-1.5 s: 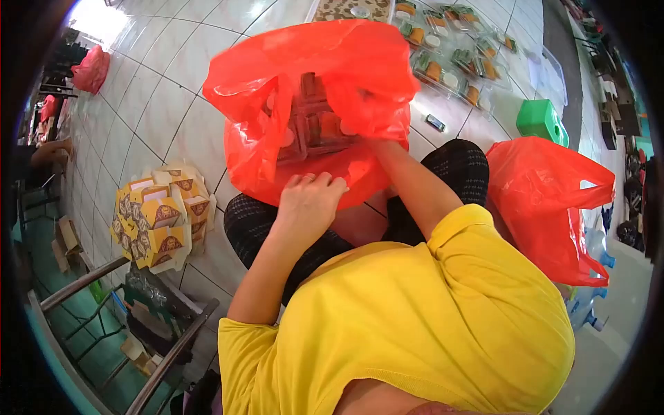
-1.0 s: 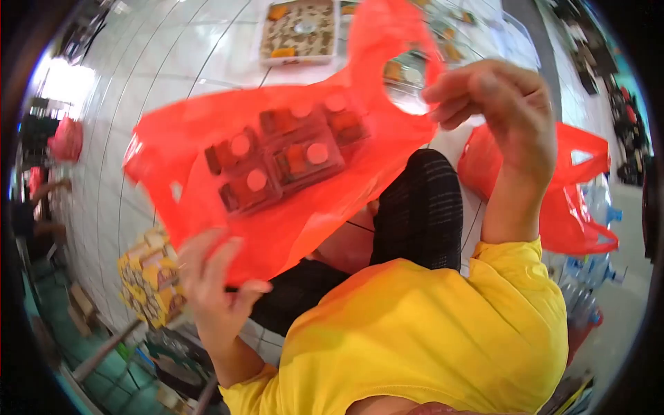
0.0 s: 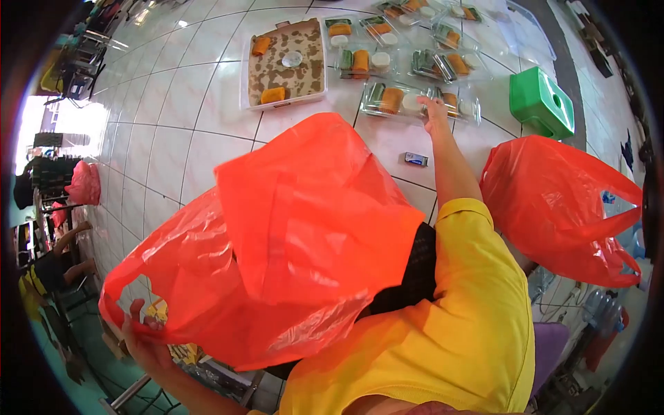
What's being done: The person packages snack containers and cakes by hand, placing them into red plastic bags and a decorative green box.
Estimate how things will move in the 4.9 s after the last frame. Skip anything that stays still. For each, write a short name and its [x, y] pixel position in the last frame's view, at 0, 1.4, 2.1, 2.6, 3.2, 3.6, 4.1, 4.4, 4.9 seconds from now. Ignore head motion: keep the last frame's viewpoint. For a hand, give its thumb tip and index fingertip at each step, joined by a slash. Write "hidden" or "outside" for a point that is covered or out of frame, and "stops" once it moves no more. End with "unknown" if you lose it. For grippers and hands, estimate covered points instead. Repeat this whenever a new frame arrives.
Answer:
red plastic bag: [275, 244] [254, 260] [255, 270] [275, 185] [257, 184] [290, 208] [245, 248] [227, 288] [198, 285]
clear plastic snack container: [456, 105] [456, 105] [456, 105] [456, 105] [463, 136] [452, 175] [462, 182] [526, 67] [206, 311]
left hand: [129, 319]/[121, 298] [198, 340]/[162, 303] [132, 324]/[114, 294] [135, 312]/[110, 294] [141, 299]/[113, 289] [164, 320]/[138, 295] [143, 327]/[115, 300] [154, 343]/[128, 314] [151, 338]/[125, 310]
right hand: [419, 98]/[426, 98] [340, 175]/[338, 170] [237, 138]/[295, 120] [461, 83]/[461, 79] [441, 153]/[453, 133] [449, 170]/[457, 158] [470, 177]/[475, 162] [566, 81]/[550, 60] [194, 267]/[191, 263]

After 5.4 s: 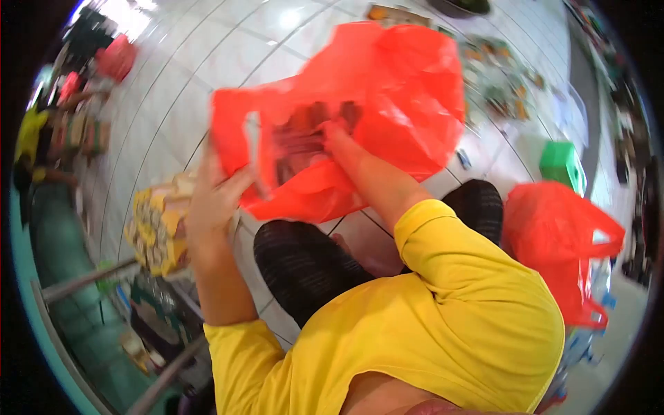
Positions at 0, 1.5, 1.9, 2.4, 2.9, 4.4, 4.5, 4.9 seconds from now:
red plastic bag: [348, 119] [337, 125] [342, 126] [361, 143] [338, 155] [329, 153] [327, 152] [343, 133]
clear plastic snack container: hidden [455, 130] [484, 141] [533, 92] [332, 170] hidden hidden hidden
clear plastic snack container: [457, 71] [457, 71] [457, 71] [457, 71] [457, 71] [460, 76] [473, 83] [507, 103]
left hand: [250, 170]/[233, 123] [352, 175]/[344, 121] [327, 216]/[327, 162] [331, 261]/[348, 235] [303, 258]/[317, 241] [342, 179]/[319, 145] [355, 184]/[321, 147] [334, 134]/[325, 105]
right hand: [318, 122]/[321, 120] [459, 125]/[466, 128] [497, 143]/[500, 143] [579, 79]/[566, 67] [344, 144]/[344, 139] [465, 94]/[478, 94] [492, 98]/[492, 98] [535, 100]/[533, 93]

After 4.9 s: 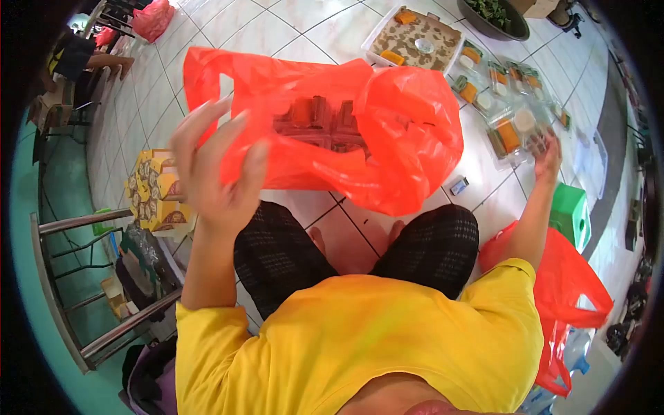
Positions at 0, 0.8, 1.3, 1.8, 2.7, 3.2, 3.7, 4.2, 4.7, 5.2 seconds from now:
red plastic bag: [337, 130] [337, 130] [335, 130] [313, 130] [342, 149] [344, 152] [358, 168] [365, 135] [346, 138] [361, 159]
clear plastic snack container: [517, 133] [247, 139] [382, 118] [362, 120] hidden hidden hidden hidden hidden hidden
clear plastic snack container: [473, 93] [473, 93] [473, 93] [473, 93] [477, 93] [464, 113] [479, 113] [543, 117] [364, 168] [362, 165]
left hand: [257, 139]/[243, 113] [238, 155]/[244, 132] [244, 105]/[226, 97] [184, 83]/[207, 79] [308, 231]/[316, 165] [316, 185]/[319, 174] [343, 236]/[338, 206] [333, 127]/[337, 86] [289, 248]/[295, 230] [292, 239]/[300, 225]
right hand: [548, 136]/[548, 128] [339, 103]/[311, 113] [413, 114]/[417, 97] [382, 112]/[393, 101] [470, 98]/[484, 90] [464, 112]/[482, 112] [498, 143]/[498, 139] [587, 87]/[570, 67] [395, 162]/[391, 159] [408, 150]/[425, 142]

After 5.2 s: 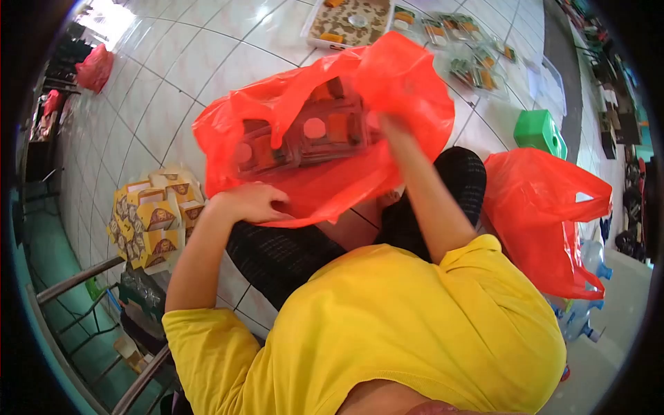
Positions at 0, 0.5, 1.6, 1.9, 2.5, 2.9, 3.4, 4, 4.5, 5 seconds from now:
red plastic bag: [327, 135] [365, 123] [367, 117] [357, 96] [352, 100] [340, 108] [347, 99] [338, 104] [326, 106] [343, 108]
clear plastic snack container: [487, 79] hidden [486, 96] [497, 77] [291, 167] [381, 113] [398, 100] hidden hidden hidden
clear plastic snack container: [464, 71] [464, 71] [464, 71] [464, 71] [464, 71] [464, 71] [464, 71] [464, 71] [470, 72] [451, 81]
left hand: [284, 215]/[288, 202] [331, 159]/[332, 138] [381, 82]/[380, 62] [364, 39]/[350, 32] [256, 74]/[274, 77] [320, 128]/[317, 98] [266, 79]/[269, 47] [362, 123]/[365, 116] [342, 130]/[343, 120] [320, 130]/[321, 116]
right hand: [368, 101]/[382, 93] [529, 75]/[510, 55] [492, 101]/[497, 108] [510, 92]/[508, 88] [334, 129]/[305, 101] [392, 99]/[389, 103] [393, 50]/[396, 63] [504, 85]/[502, 91] [478, 87]/[480, 93] [447, 110]/[453, 102]

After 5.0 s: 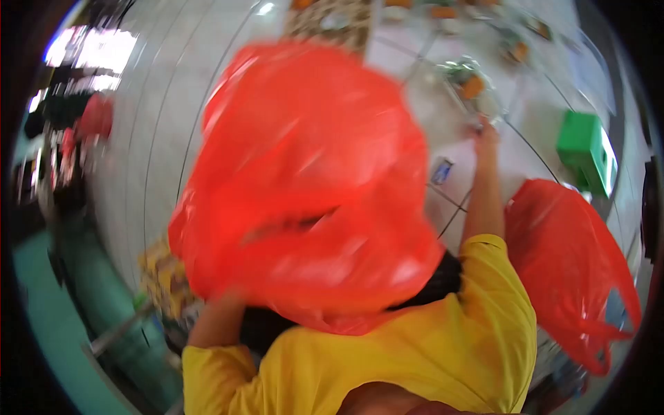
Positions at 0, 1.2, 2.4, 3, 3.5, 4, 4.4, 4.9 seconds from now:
red plastic bag: [306, 192] [178, 310] [267, 167] [249, 182] [199, 292] [170, 292] [235, 219] [259, 153]
clear plastic snack container: [472, 90] [185, 135] hidden hidden hidden hidden hidden hidden
clear plastic snack container: hidden hidden [464, 94] [471, 91] [234, 96] [247, 192] hidden hidden
left hand: [279, 233]/[277, 214] [118, 331]/[99, 297] [106, 272]/[90, 257] [201, 291]/[157, 250] [202, 345]/[199, 341] [197, 342]/[196, 342] [173, 299]/[168, 295] [159, 250]/[155, 249]
right hand: [471, 125]/[478, 113] [265, 324]/[190, 177] [501, 86]/[510, 99] [495, 102]/[497, 103] [520, 188]/outside [249, 187]/[254, 177] [97, 160]/[133, 45] [439, 29]/[457, 20]

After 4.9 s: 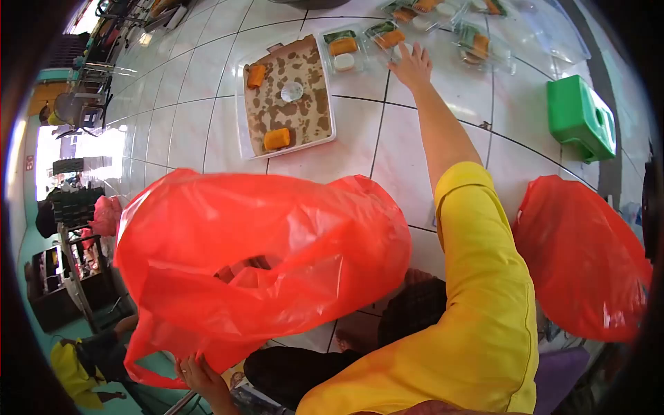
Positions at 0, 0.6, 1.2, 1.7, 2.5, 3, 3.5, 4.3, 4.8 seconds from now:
red plastic bag: [259, 259] [262, 259] [251, 294] [226, 335] [225, 359] [239, 311] [262, 276] [252, 301] [241, 360]
clear plastic snack container: [390, 43] [425, 99] [436, 145] [448, 164] [243, 340] [237, 363] hidden hidden hidden
clear plastic snack container: [343, 50] [343, 50] [343, 50] [343, 50] [343, 50] [343, 50] [343, 50] [410, 107] [423, 164]
left hand: [199, 358]/[196, 357] [202, 363]/[199, 359] [254, 394]/[214, 384] [258, 400]/[257, 397] [279, 412]/[273, 408] [292, 410]/[282, 400] [272, 400]/[275, 394] outside/[296, 409] outside
right hand: [391, 64]/[405, 44] [420, 133]/[427, 107] [429, 170]/[437, 126] [446, 170]/[454, 130] [256, 346]/[225, 311] [257, 350]/[225, 334] [369, 66]/[371, 71] [398, 126]/[416, 88] [417, 159]/[433, 121]

